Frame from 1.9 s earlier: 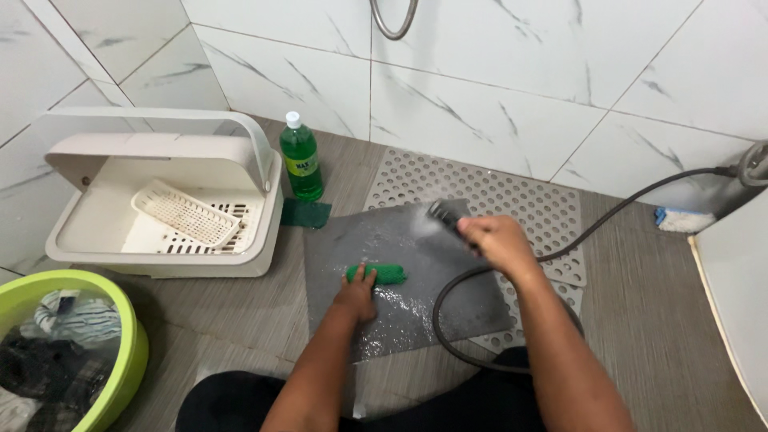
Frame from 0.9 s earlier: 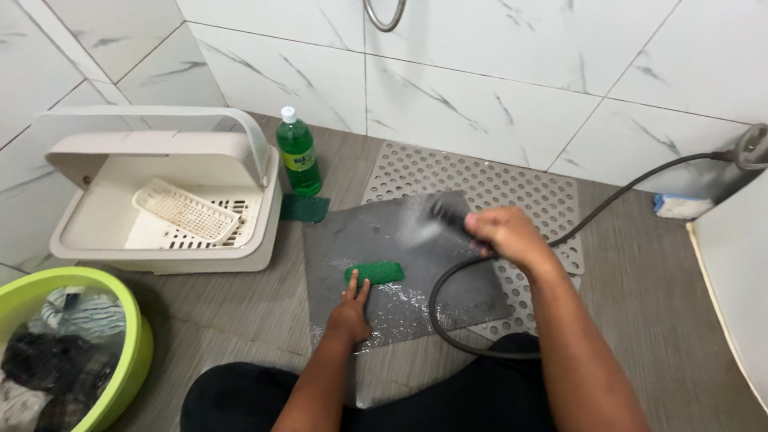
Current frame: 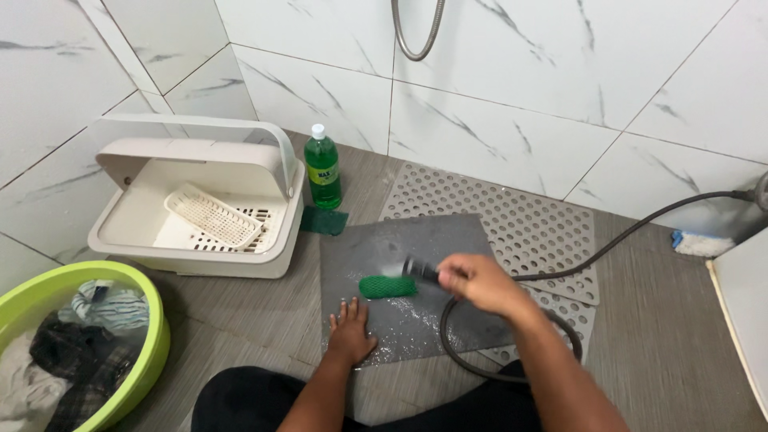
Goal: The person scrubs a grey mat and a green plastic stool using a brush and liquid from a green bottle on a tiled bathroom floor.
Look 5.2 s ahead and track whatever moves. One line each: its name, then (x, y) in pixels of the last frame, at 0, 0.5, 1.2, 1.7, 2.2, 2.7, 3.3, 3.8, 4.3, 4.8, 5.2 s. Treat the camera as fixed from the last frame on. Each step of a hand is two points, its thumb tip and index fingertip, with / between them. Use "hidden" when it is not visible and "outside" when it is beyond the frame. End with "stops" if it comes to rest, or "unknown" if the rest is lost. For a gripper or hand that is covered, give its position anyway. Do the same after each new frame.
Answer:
handheld sprayer with black hose: (426, 272) (435, 270) (422, 282) (447, 290) (504, 260) (477, 236) (570, 270) (560, 289) (550, 308) stops
green mesh scrubber: (388, 287) (388, 287) (388, 287) (388, 287) (388, 287) (388, 287) (388, 287) (388, 287) (376, 285) (397, 286) (409, 283)
green soap bottle: (323, 170) (323, 170) (323, 170) (323, 170) (323, 170) (323, 170) (323, 170) (323, 170) (323, 157) (334, 156) (330, 185)
white bottle cap: (318, 131) (318, 131) (318, 131) (318, 131) (318, 131) (318, 131) (318, 131) (318, 131) (316, 124) (330, 128) (317, 160)
left hand: (374, 339)/(364, 300) (385, 318)/(382, 279) (365, 332)/(355, 291) (369, 337)/(366, 306) (380, 334)/(360, 302) (385, 341)/(358, 303) (381, 336)/(335, 296) (345, 316)/(323, 306) (339, 170)/(298, 140) (349, 174)/(330, 144) (348, 204)/(324, 174)
right hand: (441, 277)/(441, 284) (447, 280)/(444, 284) (435, 287)/(435, 297) (459, 292)/(459, 300) (516, 266)/(516, 291) (491, 229)/(480, 248) (566, 290)/(582, 281) (505, 300)/(522, 292) (388, 303)/(384, 277) (398, 307)/(408, 282) (405, 301)/(425, 272)

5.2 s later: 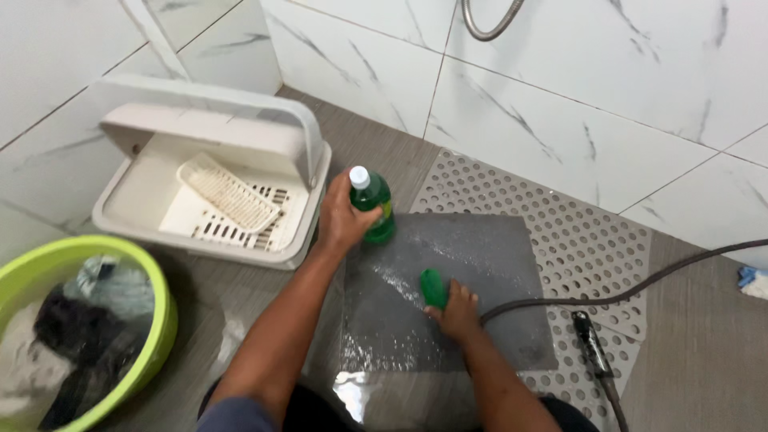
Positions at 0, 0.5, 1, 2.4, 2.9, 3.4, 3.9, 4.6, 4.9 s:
green mesh scrubber: (434, 290) (433, 300) hidden (436, 294) (424, 272) (436, 275) (446, 283) (446, 283) (452, 279)
green soap bottle: (372, 208) (358, 330) (358, 355) (351, 308) (380, 349) (385, 356) (385, 343) (394, 347) (391, 337)
white bottle cap: (359, 176) (357, 240) (356, 311) (424, 380) stops
left hand: (379, 206)/(355, 169) (372, 302)/(355, 268) (380, 317)/(360, 264) (366, 304)/(349, 265) (394, 346)/(406, 312) (402, 346)/(412, 321) (398, 339)/(405, 323) (398, 343)/(407, 318) (393, 337)/(407, 302)
right hand: (428, 308)/(452, 278) (344, 270)/(367, 269) (349, 298)/(358, 270) (433, 317)/(448, 281) (434, 285)/(427, 269) (441, 286)/(439, 268) (448, 293)/(448, 276) (457, 276)/(441, 274) (453, 274)/(441, 271)

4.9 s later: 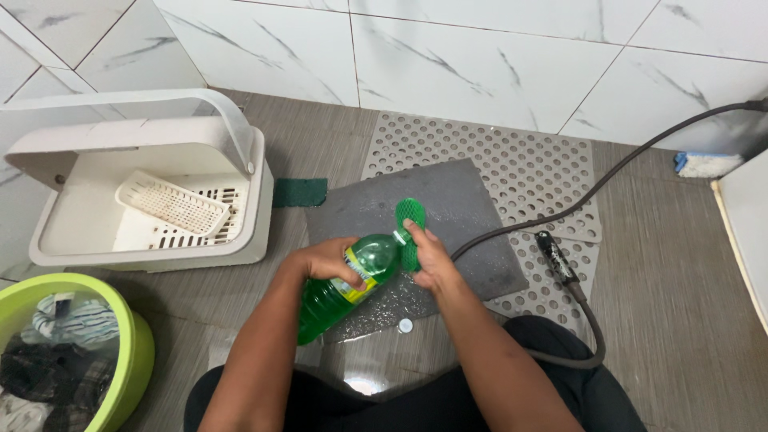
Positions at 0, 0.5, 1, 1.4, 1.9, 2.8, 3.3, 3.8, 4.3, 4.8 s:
green mesh scrubber: (410, 228) (407, 233) (397, 246) (398, 253) (351, 268) (385, 240) (450, 236) (426, 252) (454, 250) (506, 250)
plain grey mat: (414, 244) (414, 244) (414, 244) (414, 244) (414, 244) (414, 244) (414, 244) (414, 244) (409, 245) (441, 241)
green soap bottle: (348, 283) (333, 185) (320, 135) (331, 139) stops
left hand: (358, 289)/(370, 257) (350, 194)/(313, 159) (342, 138)/(297, 124) (337, 211)/(323, 188) (351, 321)/(325, 268) (351, 329)/(329, 271) (349, 328)/(329, 272) (343, 332)/(347, 289) (345, 302)/(329, 283) (387, 290)/(389, 271)
right hand: (408, 222)/(399, 224) (406, 245)/(416, 220) (399, 264)/(409, 233) (401, 265)/(411, 239) (356, 262)/(375, 271) (396, 255)/(396, 247) (435, 258)/(442, 247) (409, 276)/(407, 257) (452, 268)/(468, 238) (505, 263)/(528, 240)

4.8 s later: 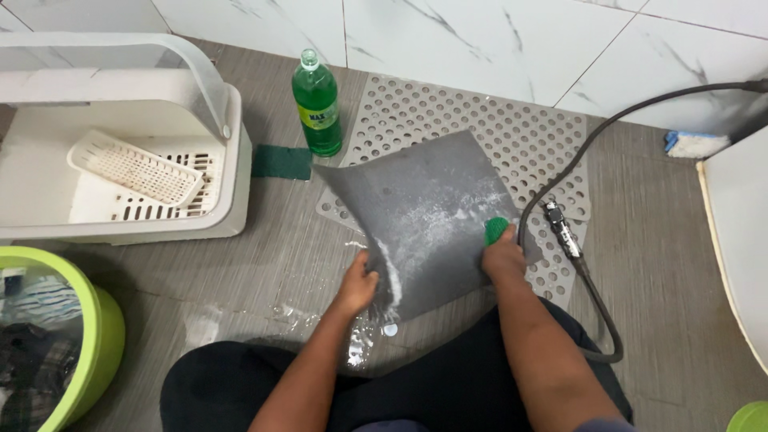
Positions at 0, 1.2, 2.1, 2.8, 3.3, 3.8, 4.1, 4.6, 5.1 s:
green mesh scrubber: (496, 232) (407, 187) (355, 171) (294, 212) (348, 173) (309, 229) (337, 239) (378, 270) (381, 231)
left hand: (373, 272)/(375, 252) (374, 311)/(340, 255) (373, 311)/(341, 255) (374, 312)/(345, 256) (372, 311)/(342, 254) (373, 312)/(343, 255) (374, 312)/(345, 252) (344, 270)/(319, 258) (333, 294)/(330, 263)
right hand: (494, 246)/(518, 222) (406, 206)/(421, 191) (351, 195)/(358, 187) (313, 211)/(317, 198) (339, 189)/(350, 203) (325, 221)/(330, 211) (351, 258)/(347, 229) (383, 292)/(387, 265) (380, 241)/(388, 220)

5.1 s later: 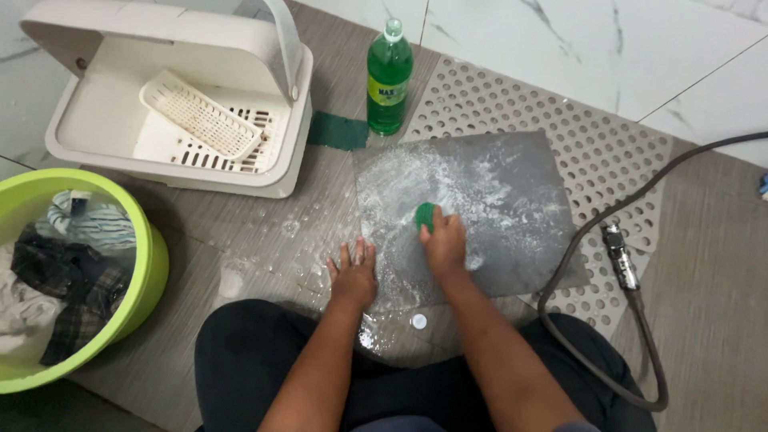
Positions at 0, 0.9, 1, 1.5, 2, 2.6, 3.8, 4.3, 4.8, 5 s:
green mesh scrubber: (426, 218) (384, 264) (394, 243) (417, 218) (394, 256) (525, 223) outside (512, 120) (440, 234) (450, 210)
plain grey mat: (462, 220) (462, 220) (462, 220) (460, 216) (451, 212) (545, 202) outside (509, 138) (469, 207) (475, 185)
lime green plastic stool: hidden hidden hidden hidden outside outside (547, 267) (459, 268) (428, 305) (428, 305)
left hand: (367, 273)/(369, 241) (363, 273)/(369, 238) (360, 273)/(364, 238) (369, 252)/(357, 240) (406, 246)/(367, 234) (544, 220)/(509, 193) outside (516, 113)/(514, 53) (438, 227)/(401, 179) (447, 208)/(403, 155)
right hand: (424, 228)/(436, 208) (389, 266)/(393, 252) (404, 251)/(408, 244) (418, 232)/(426, 227) (403, 283)/(411, 230) outside (491, 308)/(509, 219) (414, 292)/(430, 229) (543, 218)/(535, 197) (570, 197)/(557, 178)

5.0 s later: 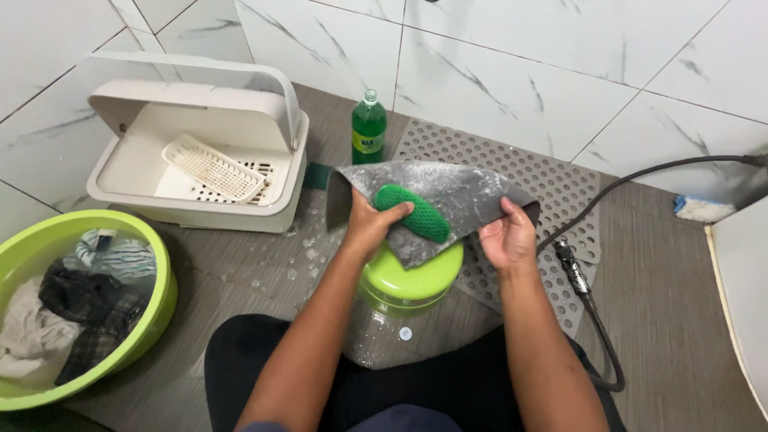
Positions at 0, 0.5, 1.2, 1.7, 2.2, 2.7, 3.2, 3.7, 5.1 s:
green mesh scrubber: (412, 212) (403, 249) (424, 194) (371, 225) (417, 207) (415, 244) (432, 224) (419, 205) (419, 240)
plain grey mat: (434, 202) (432, 231) (429, 233) (441, 238) (428, 237) (435, 235) (431, 237) (429, 236) (435, 237)
left hand: (408, 208)/(374, 174) (404, 257)/(375, 216) (403, 285)/(367, 216) (402, 278)/(344, 217) (398, 280)/(370, 221) (385, 229)/(384, 204) (382, 231)/(387, 209) (378, 230)/(383, 208) (373, 235)/(389, 213)
right hand: (502, 200)/(492, 188) (427, 250)/(441, 231) (419, 210)/(425, 196) (390, 244)/(381, 214) (419, 227)/(423, 206) (425, 259)/(427, 236) (434, 246)/(435, 231) (432, 216)/(427, 214) (433, 245)/(440, 251)

